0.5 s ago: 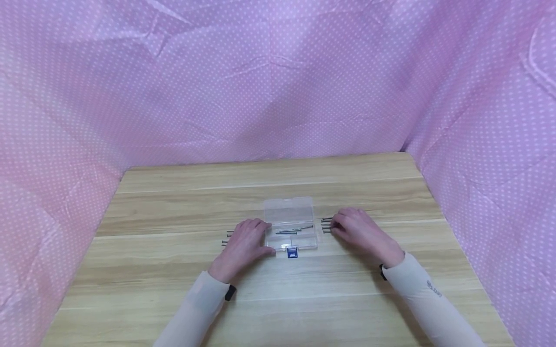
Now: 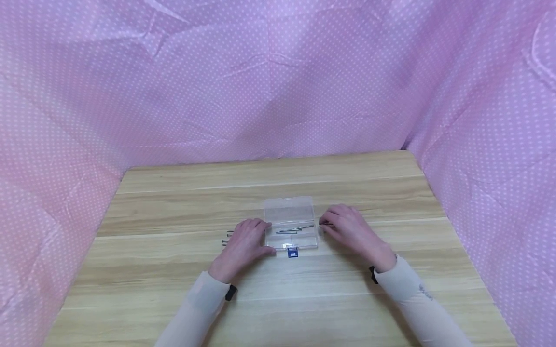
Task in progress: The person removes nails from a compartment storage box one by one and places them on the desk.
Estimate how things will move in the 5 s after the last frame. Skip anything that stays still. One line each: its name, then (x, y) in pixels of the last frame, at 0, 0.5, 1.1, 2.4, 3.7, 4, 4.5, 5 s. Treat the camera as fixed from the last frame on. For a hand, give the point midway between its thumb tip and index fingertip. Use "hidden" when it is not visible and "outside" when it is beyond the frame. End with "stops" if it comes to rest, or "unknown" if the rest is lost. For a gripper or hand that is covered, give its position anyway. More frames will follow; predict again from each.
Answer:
right hand: (320, 228) (307, 228) (293, 231) (286, 234) (285, 230) (285, 229) (287, 227) (293, 225)

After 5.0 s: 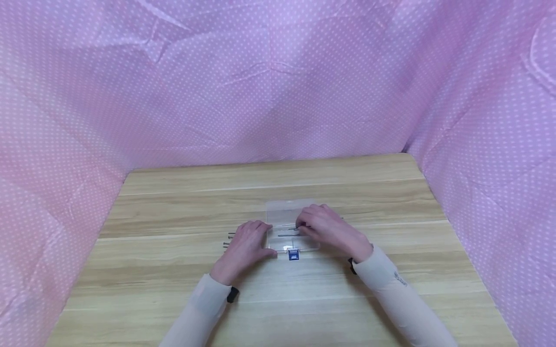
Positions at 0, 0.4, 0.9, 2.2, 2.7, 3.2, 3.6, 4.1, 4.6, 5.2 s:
dark metal nail: (297, 228) (304, 227) (314, 224) (333, 230) (336, 233) (336, 235) stops
right hand: (297, 231) (304, 231) (312, 229) (333, 232) (336, 237) stops

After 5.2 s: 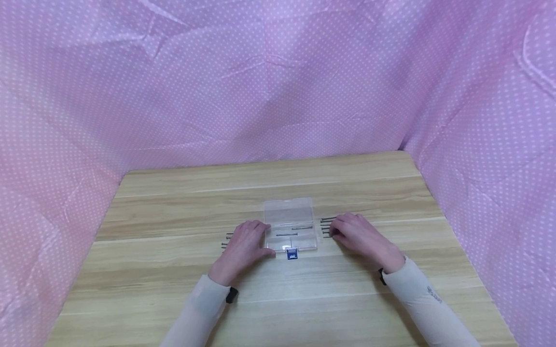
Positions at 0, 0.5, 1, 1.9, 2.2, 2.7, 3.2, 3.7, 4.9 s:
right hand: (332, 238) (326, 234) (312, 235) (290, 232) stops

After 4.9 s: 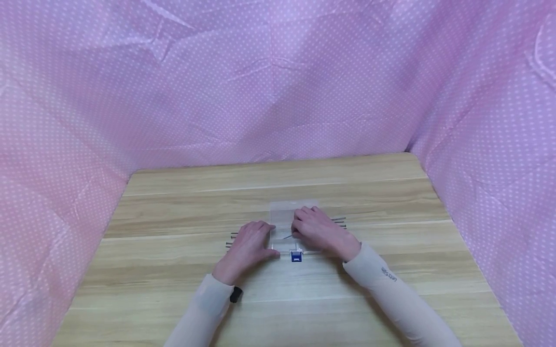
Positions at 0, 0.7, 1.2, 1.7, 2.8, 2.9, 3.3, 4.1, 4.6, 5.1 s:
dark metal nail: (293, 235) (298, 231) (306, 230) (319, 230) (340, 237) (341, 238) (341, 239) (339, 242) (339, 241) hidden
right hand: (293, 235) (300, 230) (310, 231) (322, 232) (342, 239) (343, 240) (344, 241) (342, 242) (337, 238) (318, 235)

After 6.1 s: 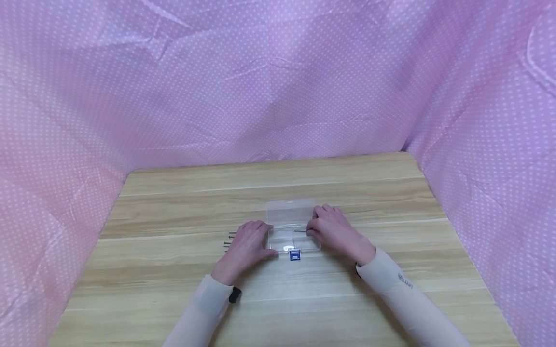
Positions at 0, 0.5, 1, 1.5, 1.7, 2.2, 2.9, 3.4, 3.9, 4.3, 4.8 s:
dark metal nail: (305, 230) (305, 230) (305, 231) (305, 233) (306, 235) (306, 234) (308, 231) (311, 229) (319, 230) (325, 234) (333, 238)
right hand: (307, 236) (307, 236) (307, 236) (307, 234) (307, 235) (307, 237) (308, 234) (314, 232) (323, 233) (328, 236) (336, 241)

